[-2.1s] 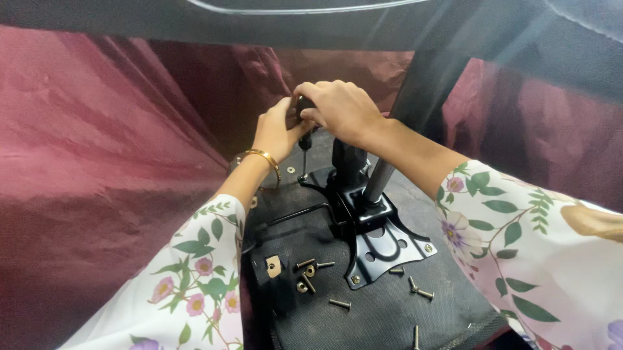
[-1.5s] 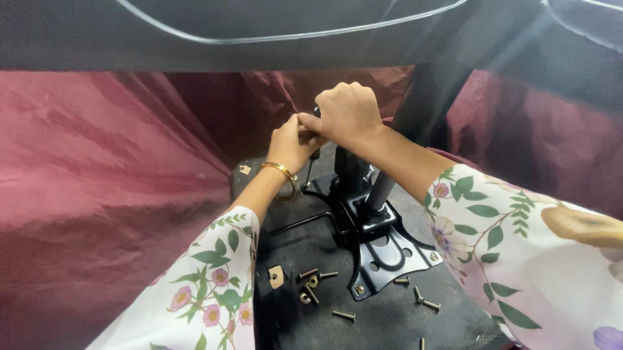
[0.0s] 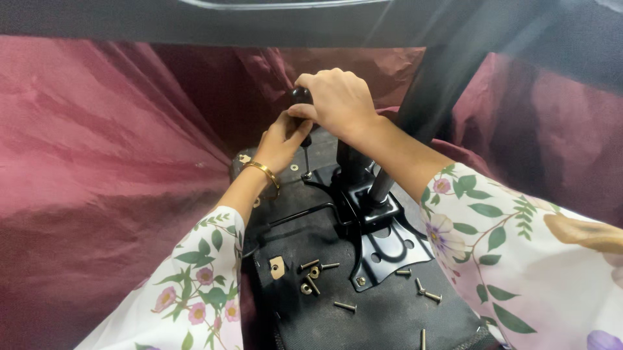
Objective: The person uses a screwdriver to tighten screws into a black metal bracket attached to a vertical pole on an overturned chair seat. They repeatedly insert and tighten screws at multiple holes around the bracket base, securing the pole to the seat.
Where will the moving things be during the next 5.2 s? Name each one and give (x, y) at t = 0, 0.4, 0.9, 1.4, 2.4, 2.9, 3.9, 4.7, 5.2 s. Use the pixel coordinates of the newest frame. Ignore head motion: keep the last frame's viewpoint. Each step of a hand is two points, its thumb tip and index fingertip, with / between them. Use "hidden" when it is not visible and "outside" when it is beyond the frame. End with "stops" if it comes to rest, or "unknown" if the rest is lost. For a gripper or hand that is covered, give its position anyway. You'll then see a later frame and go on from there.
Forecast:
black-handled screwdriver: (305, 132) (304, 134) (308, 135) (308, 129) (308, 131) (308, 131) (313, 137) (304, 128) (306, 120)
left hand: (309, 123)/(301, 114) (315, 123)/(302, 118) (317, 128)/(306, 121) (324, 127)/(311, 124) (318, 127)/(307, 125) (318, 131)/(310, 127) (323, 134)/(316, 134) (318, 125)/(307, 126) (325, 116)/(308, 112)
right hand: (288, 112)/(303, 86) (289, 107)/(321, 99) (311, 125)/(299, 104) (295, 118)/(326, 101) (294, 115)/(322, 100) (305, 124)/(319, 104) (299, 124)/(330, 108) (293, 113)/(314, 95) (289, 100)/(317, 95)

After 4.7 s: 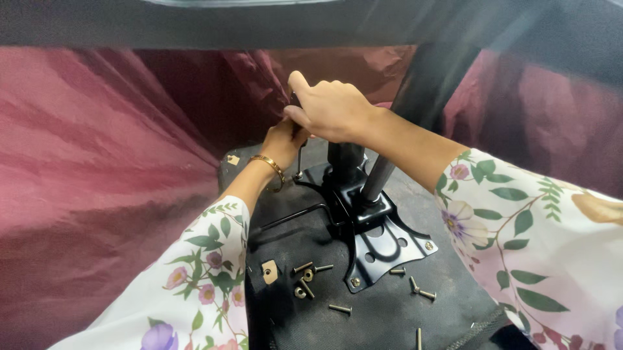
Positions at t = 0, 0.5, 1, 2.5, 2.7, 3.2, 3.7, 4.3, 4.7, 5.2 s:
black-handled screwdriver: (298, 129) (300, 120) (284, 122) (294, 124) (292, 124) (294, 128) (296, 122) (301, 121) (301, 123) (292, 129)
left hand: (313, 125)/(301, 127) (320, 116)/(302, 112) (298, 112)/(297, 118) (311, 96)/(307, 116) (305, 97)/(304, 115) (305, 105)/(300, 117) (311, 115)/(309, 117) (314, 107)/(315, 123) (309, 113)/(307, 123) (305, 108)/(298, 122)
right hand: (287, 114)/(308, 95) (282, 100)/(312, 95) (278, 112)/(287, 82) (282, 104)/(312, 93) (274, 103)/(294, 85) (273, 90)/(285, 81) (283, 99)/(305, 88) (282, 99)/(309, 97) (279, 97)/(307, 96) (274, 110)/(289, 96)

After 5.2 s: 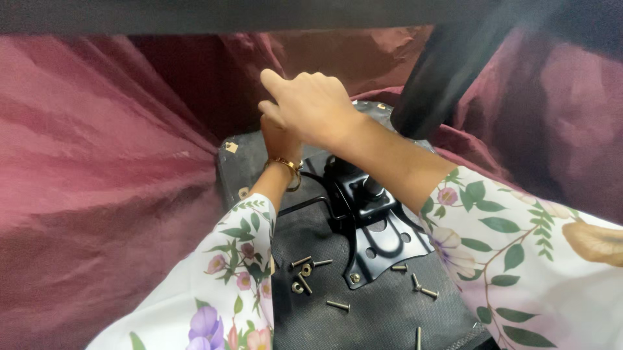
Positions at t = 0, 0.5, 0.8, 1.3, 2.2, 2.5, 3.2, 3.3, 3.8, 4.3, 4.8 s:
black-handled screwdriver: (286, 124) (307, 140) (318, 172) (366, 229) (346, 202) (347, 204) (320, 147) (319, 146) (316, 147) (313, 144) (321, 143)
left hand: (300, 101)/(292, 116) (323, 142)/(307, 128) (307, 184)/(297, 167) (303, 183)/(294, 168) (305, 195)/(297, 186) (309, 199)/(303, 191) (316, 205)/(296, 188) stops
right hand: (266, 105)/(281, 89) (296, 122)/(311, 111) (326, 167)/(342, 155) (380, 254)/(382, 229) (359, 213)/(355, 195) (350, 216)/(355, 196) (326, 139)/(328, 118) (323, 138)/(324, 117) (315, 137)/(316, 115) (315, 133)/(319, 112) (322, 127)/(330, 107)

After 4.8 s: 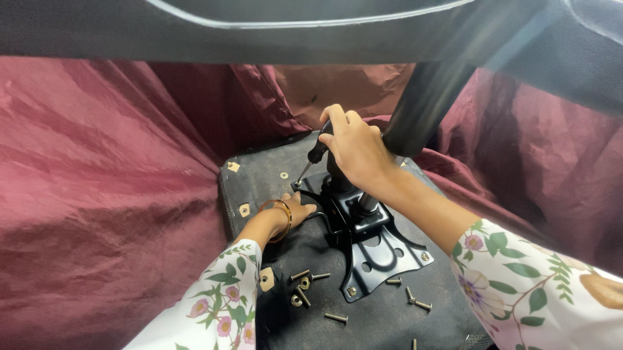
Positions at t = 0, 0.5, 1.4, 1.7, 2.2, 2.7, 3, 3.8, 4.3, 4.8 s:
black-handled screwdriver: (317, 151) (301, 135) (308, 125) (308, 127) (297, 128) (302, 123) (300, 122) (294, 125) (289, 125) (269, 127)
left hand: (311, 209)/(295, 194) (313, 203)/(299, 193) (325, 115)/(317, 121) (324, 113)/(315, 124) (308, 114)/(310, 121) (309, 103)/(310, 113) (310, 100)/(308, 113) (318, 121)/(304, 130) (311, 120)/(297, 131) (290, 118)/(280, 130)
right hand: (319, 137)/(326, 119) (288, 117)/(309, 96) (288, 105)/(318, 104) (285, 102)/(315, 104) (288, 115)/(305, 96) (290, 110)/(305, 95) (291, 105)/(307, 92) (340, 189)/(348, 145) (391, 114)/(411, 101) (383, 114)/(420, 94)

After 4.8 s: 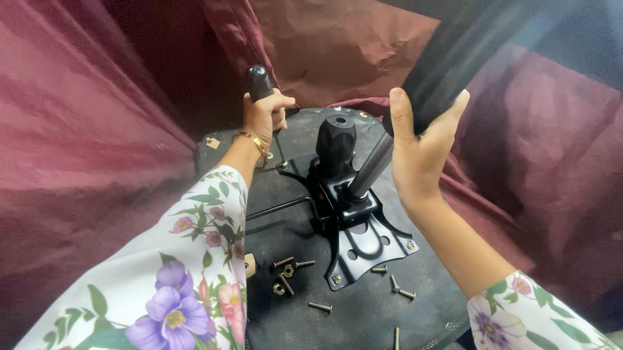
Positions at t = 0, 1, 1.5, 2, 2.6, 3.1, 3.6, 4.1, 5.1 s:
black-handled screwdriver: (266, 105) (285, 109) (286, 97) (280, 93) (273, 94) (305, 95) (312, 96) (293, 94) (296, 100)
left hand: (289, 97)/(278, 109) (309, 102)/(304, 111) (301, 81)/(274, 61) (284, 37)/(284, 51) (279, 39)/(281, 56) (319, 57)/(319, 75) (322, 58)/(322, 70) (295, 47)/(302, 62) (298, 46)/(311, 73)
right hand: (398, 96)/(438, 77) (394, 96)/(430, 79) (393, 100)/(432, 81) (396, 96)/(432, 80) (396, 96)/(435, 77) (394, 96)/(425, 78) (392, 99)/(429, 77) (393, 101)/(428, 79) (392, 98)/(421, 85)

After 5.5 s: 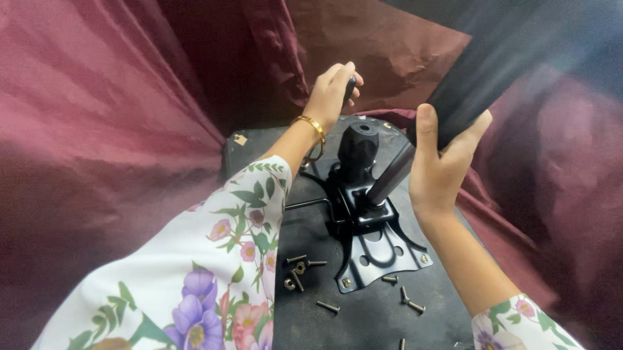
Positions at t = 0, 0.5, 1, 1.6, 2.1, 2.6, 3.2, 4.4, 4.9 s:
black-handled screwdriver: (341, 105) (328, 107) (320, 101) (313, 100) (310, 100) (311, 96) (306, 93) (309, 97) (327, 105)
left hand: (349, 66)/(356, 84) (334, 66)/(343, 66) (312, 69)/(338, 93) (301, 65)/(320, 91) (295, 64)/(322, 93) (316, 91)/(317, 83) (322, 94)/(317, 84) (329, 95)/(326, 99) (339, 115)/(327, 98)
right hand: (426, 111)/(457, 97) (327, 107)/(340, 48) (321, 88)/(332, 65) (318, 78)/(329, 61) (303, 86)/(310, 53) (311, 79)/(305, 56) (303, 73)/(301, 51) (300, 79)/(322, 56) (320, 83)/(342, 70)

